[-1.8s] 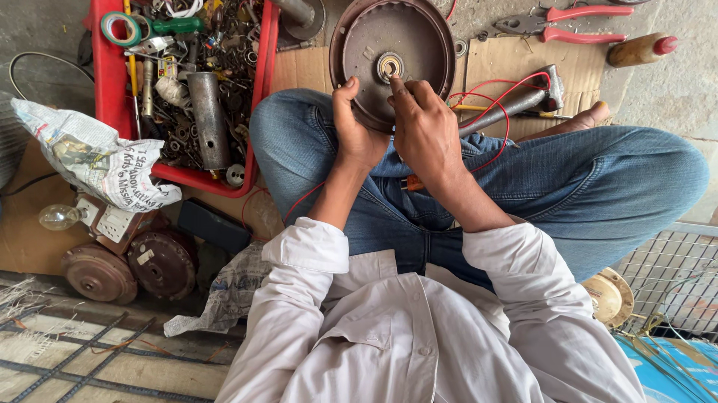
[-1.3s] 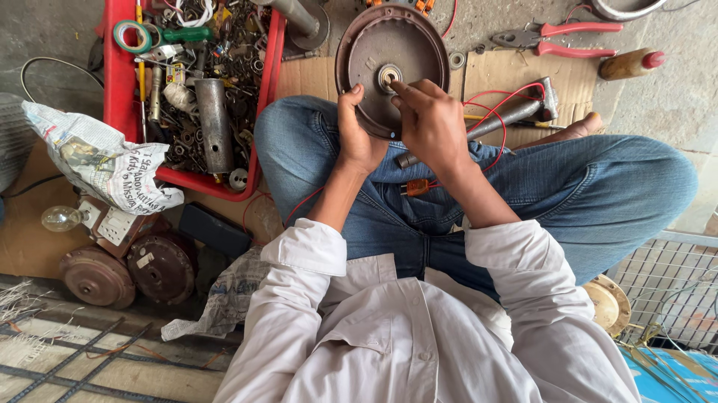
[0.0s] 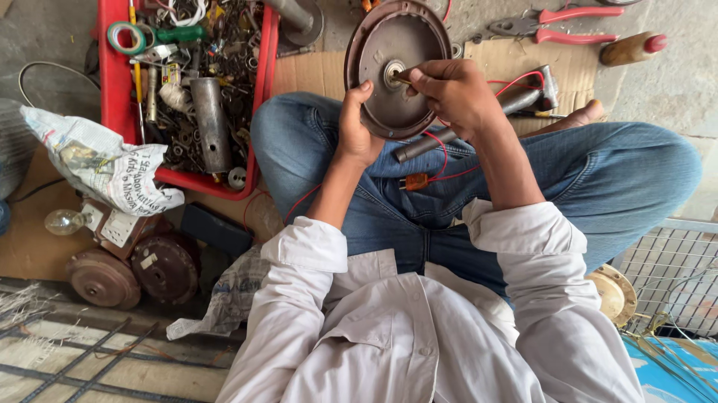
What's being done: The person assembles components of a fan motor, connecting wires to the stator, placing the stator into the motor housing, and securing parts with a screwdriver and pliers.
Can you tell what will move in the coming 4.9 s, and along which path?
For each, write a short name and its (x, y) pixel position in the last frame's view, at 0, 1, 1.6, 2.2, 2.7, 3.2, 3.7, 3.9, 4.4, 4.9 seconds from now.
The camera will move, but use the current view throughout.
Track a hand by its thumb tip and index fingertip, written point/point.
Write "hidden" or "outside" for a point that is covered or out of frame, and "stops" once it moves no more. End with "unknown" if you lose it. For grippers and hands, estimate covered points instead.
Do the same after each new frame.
small yellow screwdriver: (404, 78) (414, 76) (454, 76) (410, 80) (420, 80) (418, 81) stops
left hand: (361, 82)/(391, 71) (348, 83)/(384, 68) (345, 81)/(378, 62) (357, 79)/(390, 66) (359, 81)/(393, 69) (358, 77)/(394, 65) stops
right hand: (414, 73)/(408, 82) (424, 76)/(416, 72) (458, 47)/(450, 76) (410, 87)/(417, 81) (410, 88)/(428, 81) (409, 87)/(424, 83) (412, 93)/(409, 83) (411, 91)/(409, 83) (434, 62)/(435, 66) (416, 91)/(412, 84)

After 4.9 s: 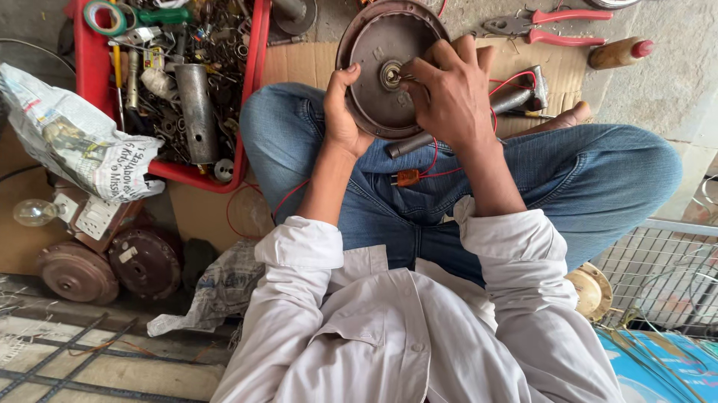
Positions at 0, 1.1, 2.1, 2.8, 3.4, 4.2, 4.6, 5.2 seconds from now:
brown round motor cover with bearing: (393, 68) (393, 64) (367, 46) (383, 58) (389, 62) (388, 78) (391, 79) (394, 78)
small yellow screwdriver: (405, 77) (482, 34) outside stops
oil bottle with red cap: (618, 53) (618, 53) (618, 53) outside (402, 73) (409, 62) (405, 62) (402, 65)
left hand: (349, 66)/(382, 57) (337, 64)/(364, 44) (315, 53)/outside (330, 56)/(377, 8) (339, 73)/(387, 48) (334, 71)/(394, 41) (338, 70)/(399, 41) (341, 69)/(400, 41)
right hand: (408, 86)/(404, 78) (493, 20)/(503, 13) (646, 54)/outside outside (417, 89)/(439, 32) (433, 55)/outside (432, 53)/outside (427, 57)/outside

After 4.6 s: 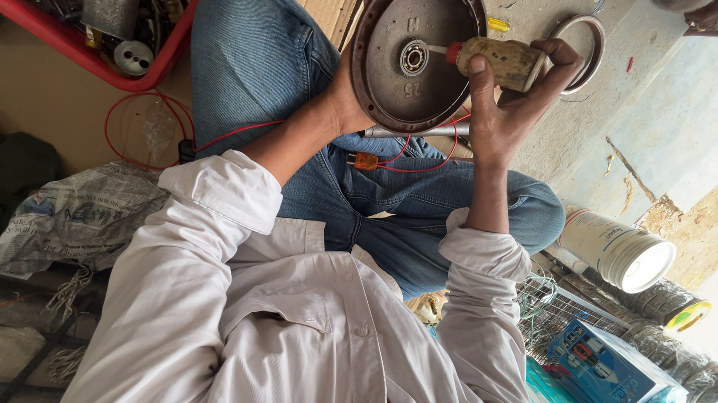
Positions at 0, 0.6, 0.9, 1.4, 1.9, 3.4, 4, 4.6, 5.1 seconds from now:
brown round motor cover with bearing: (418, 57) (420, 58) (419, 58) (418, 58) (414, 48) (418, 51) (419, 53) outside outside
oil bottle with red cap: (499, 63) (495, 63) (495, 62) (497, 63) (502, 62) (489, 70) (512, 64) (603, 34) (573, 17)
left hand: (373, 8)/(447, 27) (374, 9)/(446, 27) (374, 11)/(445, 26) (370, 9)/(444, 26) (357, 5)/(436, 17) (365, 8)/(439, 23) (362, 4)/(441, 23) outside outside
right hand: (478, 62)/(547, 48) (473, 63)/(543, 46) (474, 63)/(542, 45) (476, 62)/(543, 45) (481, 61)/(547, 45) (466, 69)/(530, 55) (504, 66)/(554, 52) (588, 25)/(610, 20) (534, 31)/(572, 23)

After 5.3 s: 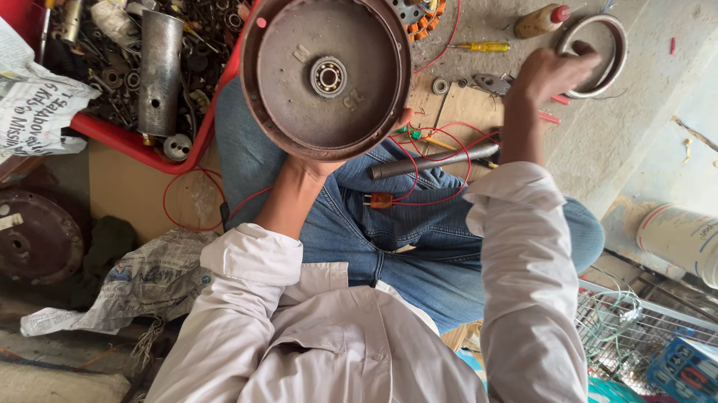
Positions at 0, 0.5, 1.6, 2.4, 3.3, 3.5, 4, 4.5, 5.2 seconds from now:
brown round motor cover with bearing: (326, 74) (323, 67) (326, 67) (340, 70) (372, 88) (380, 93) (389, 105) (397, 112) (416, 130)
blue and orange stator with shaft: (420, 15) (406, 26) (409, 128) (593, 194) (458, 194) (462, 195) (474, 200) (494, 205) (502, 197)
left hand: (294, 58)/(358, 37) (295, 65)/(355, 48) (282, 68)/(349, 48) (305, 71)/(374, 69) (320, 78)/(383, 77) (329, 85)/(388, 85) (364, 105)/(390, 88) (361, 130)/(395, 87) (387, 148)/(421, 97)
right hand: (547, 56)/(572, 37) (426, 3)/outside (381, 131)/(450, 86) (531, 173)/(536, 121) (437, 184)/(466, 118) (435, 187)/(469, 114) (441, 194)/(479, 112) (441, 194)/(488, 112) (403, 187)/(479, 105)

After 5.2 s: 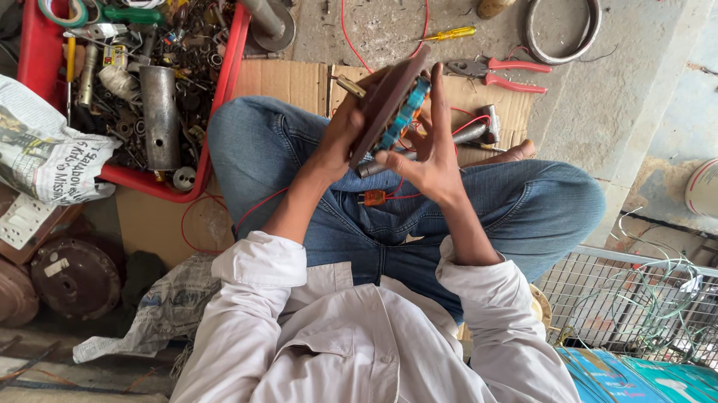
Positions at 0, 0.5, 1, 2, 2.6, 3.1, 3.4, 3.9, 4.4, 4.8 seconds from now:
brown round motor cover with bearing: (387, 105) (393, 17) (394, 17) (397, 24) (387, 30) (348, 68) (344, 72) (315, 81) stops
blue and orange stator with shaft: (404, 114) hidden hidden hidden (432, 21) (404, 19) (392, 5) (379, 48) (372, 67) (354, 70)
left hand: (354, 122)/(388, 75) (403, 5)/outside outside (406, 6)/outside (394, 49)/(370, 34) (377, 90)/(384, 85) (377, 105)/(392, 81) (300, 87)/(314, 9) (372, 100)/(349, 18) (360, 95)/(341, 19)
right hand: (380, 158)/(440, 67) (471, 115)/(487, 111) (444, 127)/(471, 130) (414, 13)/(419, 23) (420, 7)/outside outside outside outside (452, 29)/(426, 34) (513, 100)/(500, 68)

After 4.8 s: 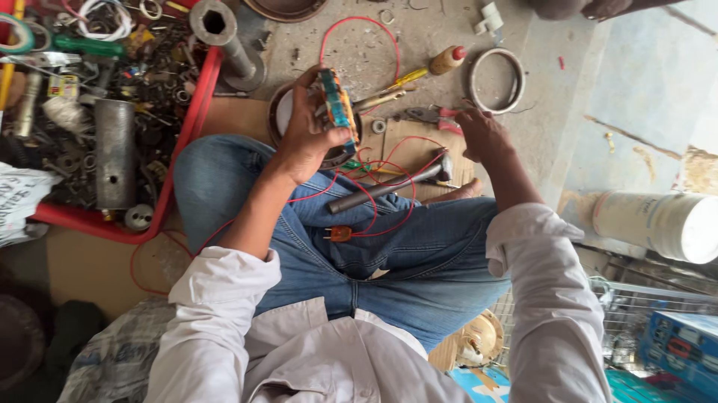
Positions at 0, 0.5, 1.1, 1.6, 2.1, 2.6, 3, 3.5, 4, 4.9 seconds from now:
blue and orange stator with shaft: (338, 110) (345, 109) (342, 115) (344, 112) (339, 113) (343, 110) (340, 114) (342, 114) (334, 120) (288, 100)
red-handled pliers: (439, 118) (448, 115) (383, 140) (393, 138) (362, 135) (399, 147) (360, 135) (395, 138) (362, 133) (35, 183)
left hand: (345, 134)/(323, 63) (358, 151)/(323, 67) (347, 138)/(318, 78) (353, 147)/(317, 78) (353, 152)/(319, 79) (350, 136)/(321, 75) (342, 116)/(318, 73) (340, 114)/(328, 82) (330, 105)/(324, 83) (285, 104)/(305, 106)
right hand: (465, 138)/(453, 111) (453, 123)/(468, 107) (386, 183)/(430, 137) (376, 177)/(413, 132) (376, 178)/(401, 133) (378, 173)/(411, 133) (375, 170)/(399, 124) (369, 169)/(404, 126) (370, 169)/(397, 121) (124, 173)/(117, 147)

